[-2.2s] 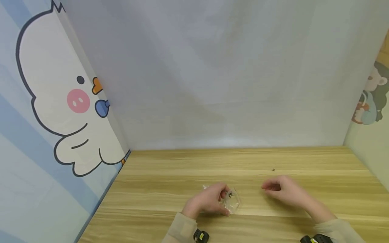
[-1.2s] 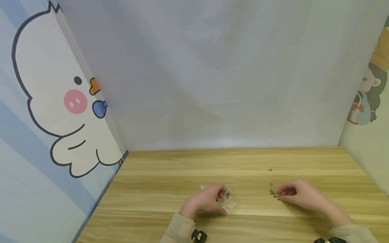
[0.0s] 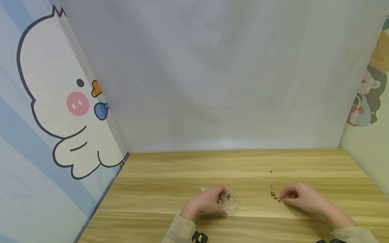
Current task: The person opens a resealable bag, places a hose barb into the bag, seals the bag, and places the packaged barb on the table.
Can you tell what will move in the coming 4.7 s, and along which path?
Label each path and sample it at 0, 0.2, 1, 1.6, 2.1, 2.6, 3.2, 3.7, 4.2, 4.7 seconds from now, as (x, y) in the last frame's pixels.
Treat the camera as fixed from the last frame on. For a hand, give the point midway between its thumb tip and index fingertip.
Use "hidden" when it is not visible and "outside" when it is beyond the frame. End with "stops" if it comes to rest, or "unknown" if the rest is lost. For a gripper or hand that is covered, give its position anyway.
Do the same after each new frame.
small metal hose barb: (281, 199) (281, 199) (281, 198) (274, 197) (262, 200) (246, 200) (237, 200) (231, 200) stops
right hand: (274, 195) (275, 195) (275, 195) (268, 195) (256, 197) (242, 197) (233, 197) (228, 198) stops

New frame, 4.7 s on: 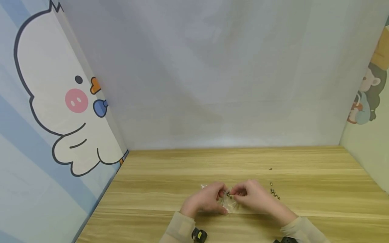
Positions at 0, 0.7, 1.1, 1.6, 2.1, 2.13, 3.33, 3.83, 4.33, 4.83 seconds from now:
right hand: (228, 192) (229, 192) (240, 189) (258, 184) (270, 192) (270, 192) (271, 195) stops

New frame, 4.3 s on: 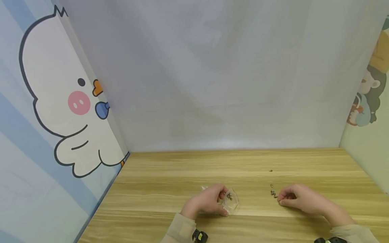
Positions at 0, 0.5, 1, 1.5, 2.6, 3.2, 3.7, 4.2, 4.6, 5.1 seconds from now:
small metal hose barb: (279, 201) (278, 202) (275, 202) (264, 205) (235, 198) (230, 197) (230, 196) (230, 196) hidden hidden
right hand: (272, 198) (271, 199) (268, 199) (257, 202) (231, 194) (226, 193) (226, 193) (227, 192) (228, 192) (232, 188)

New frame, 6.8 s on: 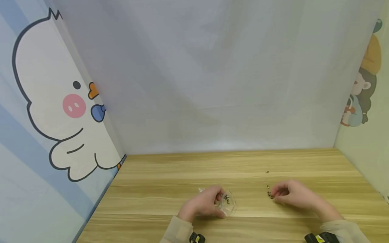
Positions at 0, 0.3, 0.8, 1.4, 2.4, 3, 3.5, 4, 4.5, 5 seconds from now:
small metal hose barb: (272, 198) (272, 198) (273, 199) (273, 200) (272, 200) (259, 201) (247, 202) (239, 201) (232, 200) (226, 199)
right hand: (265, 194) (265, 195) (266, 195) (266, 196) (265, 196) (253, 198) (242, 198) (234, 198) (228, 197) (223, 196)

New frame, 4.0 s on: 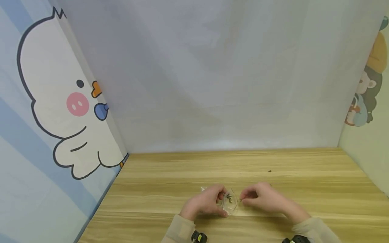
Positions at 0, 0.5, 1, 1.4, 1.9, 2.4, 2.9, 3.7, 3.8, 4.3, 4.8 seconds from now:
small metal hose barb: (241, 200) (234, 199) (229, 198) (229, 198) (229, 199) hidden hidden hidden hidden hidden hidden
right hand: (236, 197) (230, 196) (225, 195) (225, 194) (226, 194) (228, 193) (235, 191) (257, 188) (260, 187) (267, 187) (266, 190)

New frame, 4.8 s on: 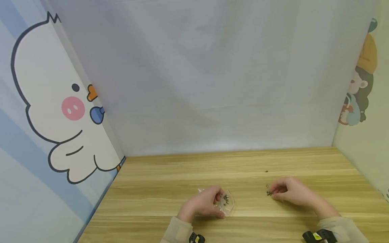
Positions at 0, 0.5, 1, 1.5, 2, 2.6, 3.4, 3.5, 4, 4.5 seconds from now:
small metal hose barb: (270, 195) (270, 195) (270, 197) (270, 197) (260, 198) (235, 200) (227, 201) (227, 201) hidden hidden
right hand: (263, 191) (264, 191) (264, 194) (264, 195) (254, 196) (232, 196) (224, 198) (224, 198) (227, 197) (234, 195)

